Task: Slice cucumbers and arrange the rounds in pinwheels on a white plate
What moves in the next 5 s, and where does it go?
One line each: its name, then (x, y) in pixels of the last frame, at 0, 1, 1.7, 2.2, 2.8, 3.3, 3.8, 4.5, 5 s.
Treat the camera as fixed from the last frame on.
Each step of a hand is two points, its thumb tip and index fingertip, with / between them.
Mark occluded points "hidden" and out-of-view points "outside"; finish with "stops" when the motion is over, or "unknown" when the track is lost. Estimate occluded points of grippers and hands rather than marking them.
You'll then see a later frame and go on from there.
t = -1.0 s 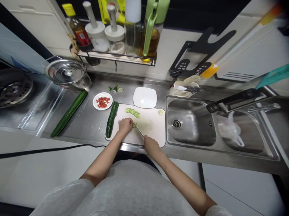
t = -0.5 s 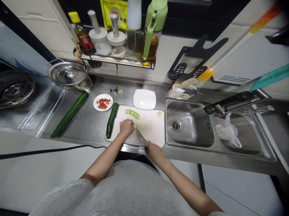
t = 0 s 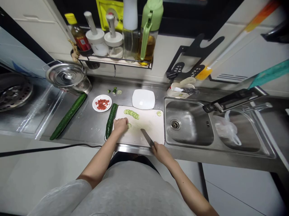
kitchen knife: (148, 139) (149, 137) (149, 137) (149, 136) (149, 137) (150, 136) (152, 136) (158, 136) (161, 136)
small cucumber end piece: (129, 125) (128, 126) (128, 125) (128, 125) (127, 126) (126, 126) (127, 126) (140, 121) (148, 119)
left hand: (126, 125)/(127, 124) (124, 126)/(125, 125) (124, 126)/(126, 124) (125, 125)/(127, 125) (124, 125)/(125, 124) (121, 121)/(123, 120) (127, 124)/(127, 121) (140, 122)/(140, 119) (149, 119)/(148, 115)
right hand: (153, 146)/(153, 147) (154, 145)/(154, 146) (154, 145)/(154, 146) (154, 144)/(154, 145) (154, 144)/(154, 146) (155, 143)/(154, 145) (157, 143)/(156, 146) (162, 144)/(161, 146) (165, 143)/(164, 146)

